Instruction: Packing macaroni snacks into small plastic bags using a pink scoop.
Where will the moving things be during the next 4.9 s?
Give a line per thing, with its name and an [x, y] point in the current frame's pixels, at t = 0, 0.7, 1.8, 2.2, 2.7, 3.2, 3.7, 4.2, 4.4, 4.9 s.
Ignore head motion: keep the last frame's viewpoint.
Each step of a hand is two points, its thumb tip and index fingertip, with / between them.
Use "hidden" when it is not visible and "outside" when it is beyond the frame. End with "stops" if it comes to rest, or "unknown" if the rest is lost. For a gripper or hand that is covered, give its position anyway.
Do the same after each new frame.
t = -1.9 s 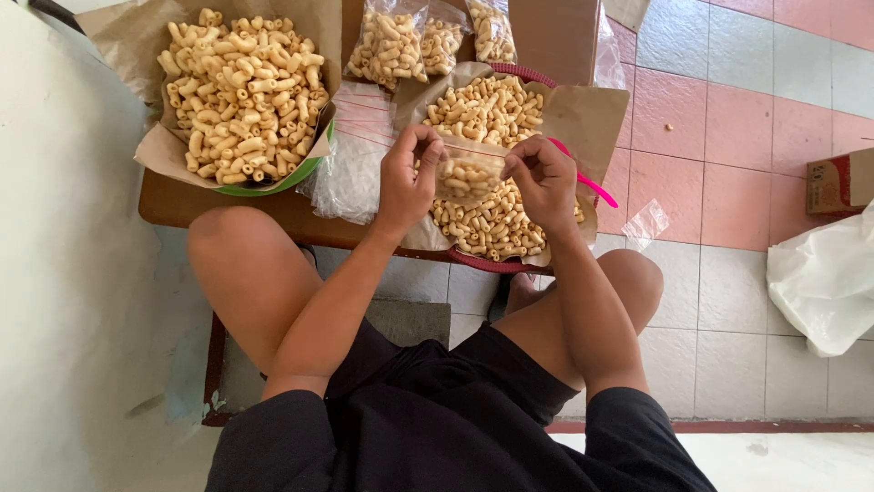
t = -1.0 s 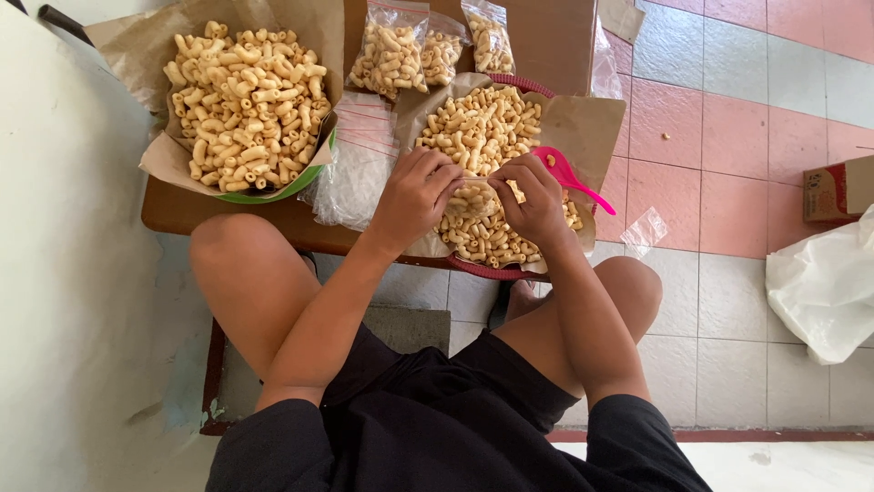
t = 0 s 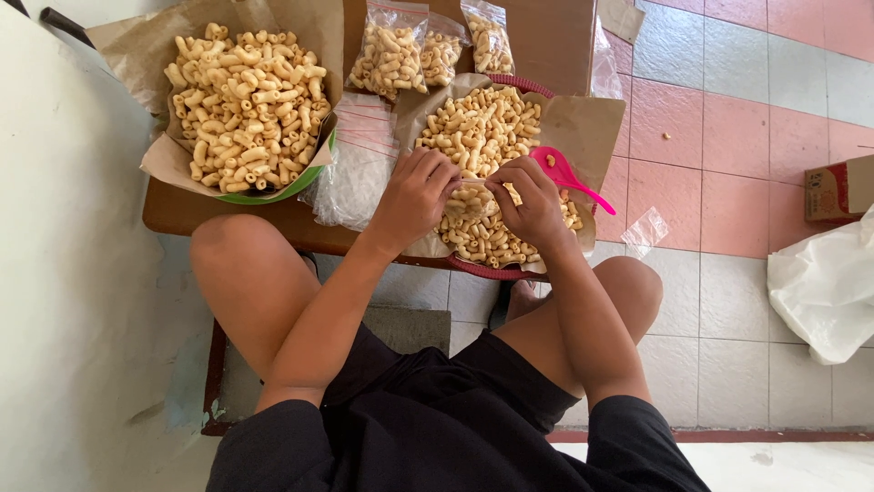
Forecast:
left hand: [466, 178]/[456, 179] [465, 177]/[457, 177] [466, 178]/[456, 177] [464, 179]/[456, 176] [467, 181]/[460, 180] [476, 189]/[469, 186] [473, 190]/[469, 190] [463, 176]/[460, 177] [459, 173]/[457, 173] [450, 164]/[446, 167]
right hand: [487, 181]/[491, 179] [487, 181]/[491, 179] [487, 181]/[491, 179] [487, 181]/[491, 181] [477, 189]/[481, 186] [475, 192]/[480, 192] [475, 194]/[479, 193] [500, 178]/[504, 178] [506, 175]/[512, 175] [506, 175]/[512, 176]

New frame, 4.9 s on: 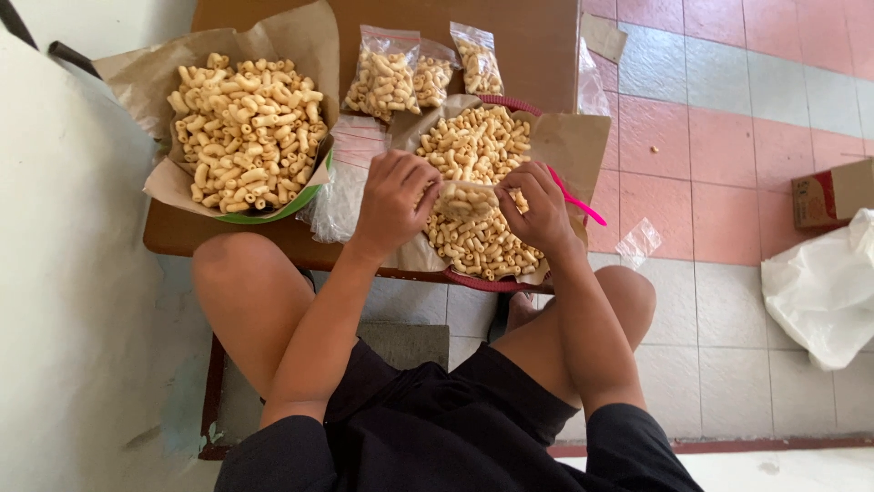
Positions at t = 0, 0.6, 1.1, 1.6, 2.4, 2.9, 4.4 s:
clear zip bag of macaroni snacks: [466, 201] [465, 221] [462, 222] [453, 210] [460, 216] [472, 204] [468, 196]
left hand: [441, 180]/[438, 183] [465, 205]/[466, 195] [457, 198]/[456, 194] [442, 180]/[443, 177] [460, 195]/[461, 192] [457, 190]/[452, 186] [448, 176]/[434, 173]
right hand: [496, 189]/[502, 190] [470, 202]/[472, 200] [462, 207]/[466, 186] [443, 238]/[448, 202] [465, 204]/[465, 184] [490, 182]/[494, 174] [492, 179]/[493, 178]

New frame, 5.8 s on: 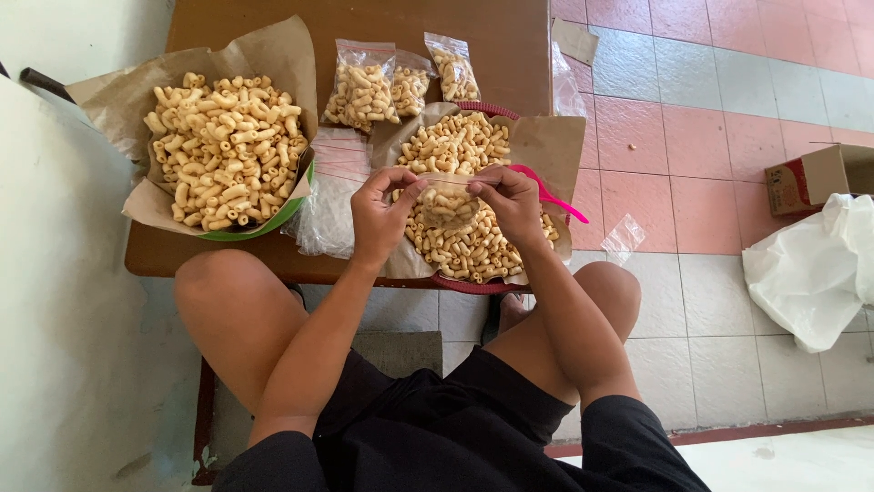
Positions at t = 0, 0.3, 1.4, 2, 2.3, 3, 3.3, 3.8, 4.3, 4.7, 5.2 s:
clear zip bag of macaroni snacks: [448, 201] [449, 200] [493, 122] [495, 75] stops
clear zip bag with red seal: hidden hidden hidden hidden hidden hidden hidden [344, 165] [445, 202] [457, 179] [452, 174]
left hand: [426, 182]/[415, 182] [423, 181]/[418, 182] [358, 169]/[375, 142] [340, 201]/[364, 156] [349, 191]/[377, 159] [370, 214]/[354, 204] [362, 192]/[351, 191] [364, 188]/[362, 187] [429, 213]/[434, 209] [416, 185]/[419, 187] [400, 173]/[414, 171]
right hand: [469, 185]/[470, 183] [471, 184]/[472, 181] [492, 128]/[501, 129] [512, 95]/[521, 104] [604, 138]/[590, 148] [554, 210]/[558, 187] [557, 207]/[563, 184] [560, 196]/[562, 178] [454, 225]/[455, 184] [489, 161]/[485, 160] [496, 160]/[493, 157]

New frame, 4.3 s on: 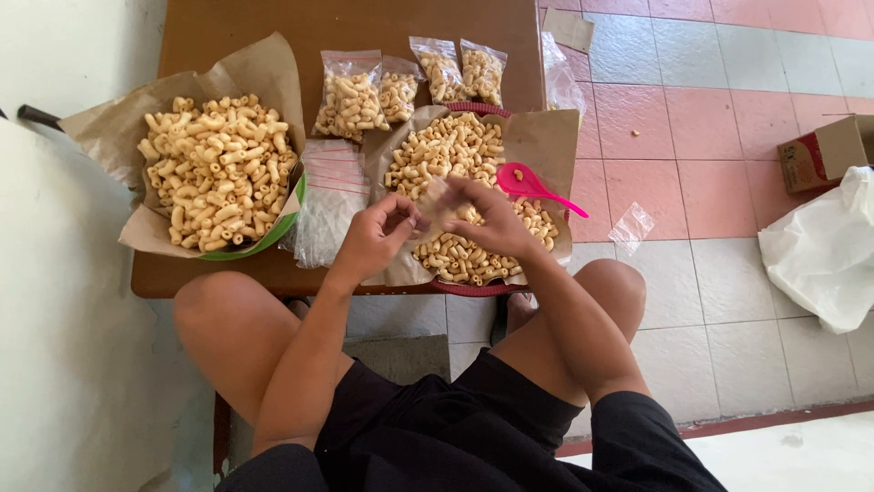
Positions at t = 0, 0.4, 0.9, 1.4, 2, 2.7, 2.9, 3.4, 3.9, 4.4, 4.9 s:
clear zip bag with red seal: [430, 208] [442, 184] [437, 179] [435, 174] [436, 174] [439, 183] [441, 183] [442, 182] [440, 181] [429, 172] [440, 162]
left hand: [414, 220]/[419, 216] [399, 193]/[403, 194] [383, 182]/[397, 179] [408, 197]/[392, 181] [400, 190]/[399, 182] [400, 193]/[402, 183] [402, 192]/[405, 183] [398, 192]/[403, 181] [395, 188]/[371, 164] [385, 180]/[360, 161] [410, 196]/[380, 169]
right hand: [441, 230]/[441, 188] [473, 163]/[470, 162] [480, 161]/[477, 159] [483, 161]/[486, 155] [485, 165]/[492, 161] [479, 180]/[488, 172] [483, 179]/[492, 171] [487, 175]/[497, 167] [483, 178]/[489, 168] [481, 182]/[486, 151] [482, 175]/[491, 146]

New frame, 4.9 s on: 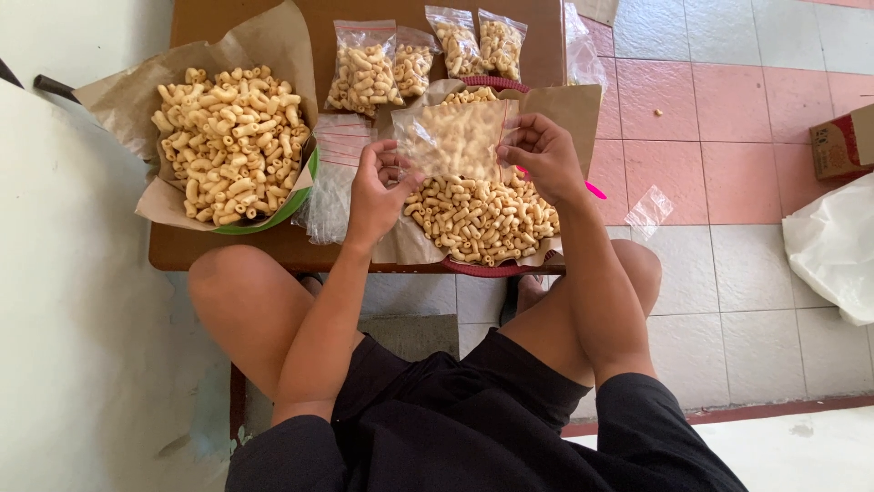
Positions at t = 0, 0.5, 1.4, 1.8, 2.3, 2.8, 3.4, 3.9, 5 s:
clear zip bag with red seal: [453, 139] [456, 135] [439, 141] [428, 137] [426, 155] [428, 161] [447, 184] [431, 177] [448, 181]
left hand: [423, 174]/[392, 145] [408, 171]/[378, 137] [432, 173]/[429, 173] [434, 183]/[430, 176] [453, 201]/[454, 186] [470, 208]/[450, 167] [455, 204]/[443, 153] [437, 202]/[422, 149] [448, 206]/[439, 154]
right hand: [497, 153]/[507, 123] [500, 151]/[511, 121] [439, 189]/[439, 179] [462, 166]/[459, 162] [483, 151]/[476, 152] [477, 155]/[472, 155] [458, 167]/[460, 155] [564, 188]/[572, 162] [589, 179]/[596, 159]

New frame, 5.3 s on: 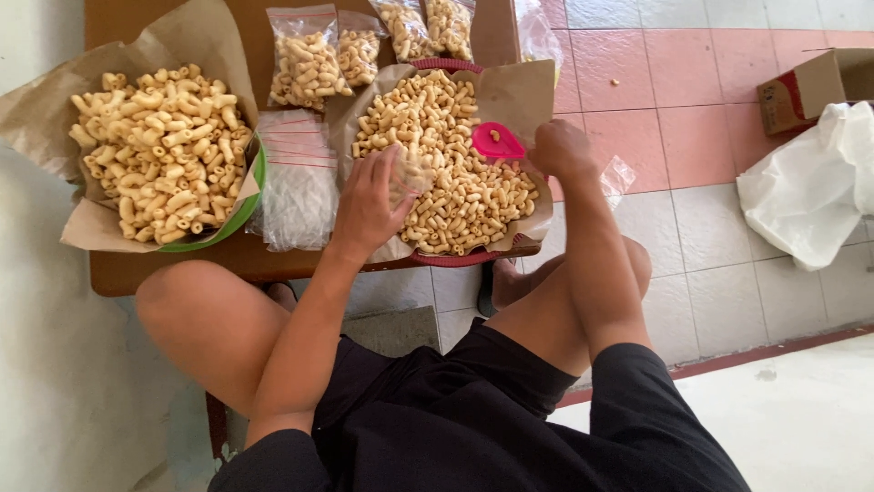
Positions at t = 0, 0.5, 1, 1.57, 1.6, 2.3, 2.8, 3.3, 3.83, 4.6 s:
clear zip bag with red seal: [410, 175] [404, 171] [408, 172] [406, 172] [406, 172] [399, 172] [392, 173] [389, 163] stops
pink plastic scoop: [509, 145] [503, 146] [500, 112] [488, 120] [491, 120] [440, 120] [382, 152] [513, 110] [495, 139] [478, 147]
left hand: [412, 198]/[399, 146] [409, 196]/[392, 144] [414, 194]/[393, 145] [411, 195]/[392, 146] [410, 196]/[392, 147] [410, 190]/[381, 147] [412, 179]/[376, 137] [403, 178]/[372, 137] stops
right hand: [532, 156]/[539, 148] [527, 159]/[527, 161] [524, 120]/[523, 122] [521, 118]/[510, 118] [527, 118]/[514, 116] [489, 115]/[485, 104] [438, 138]/[436, 142] [556, 109]/[553, 101] [535, 131]/[528, 129] [522, 134]/[507, 141]

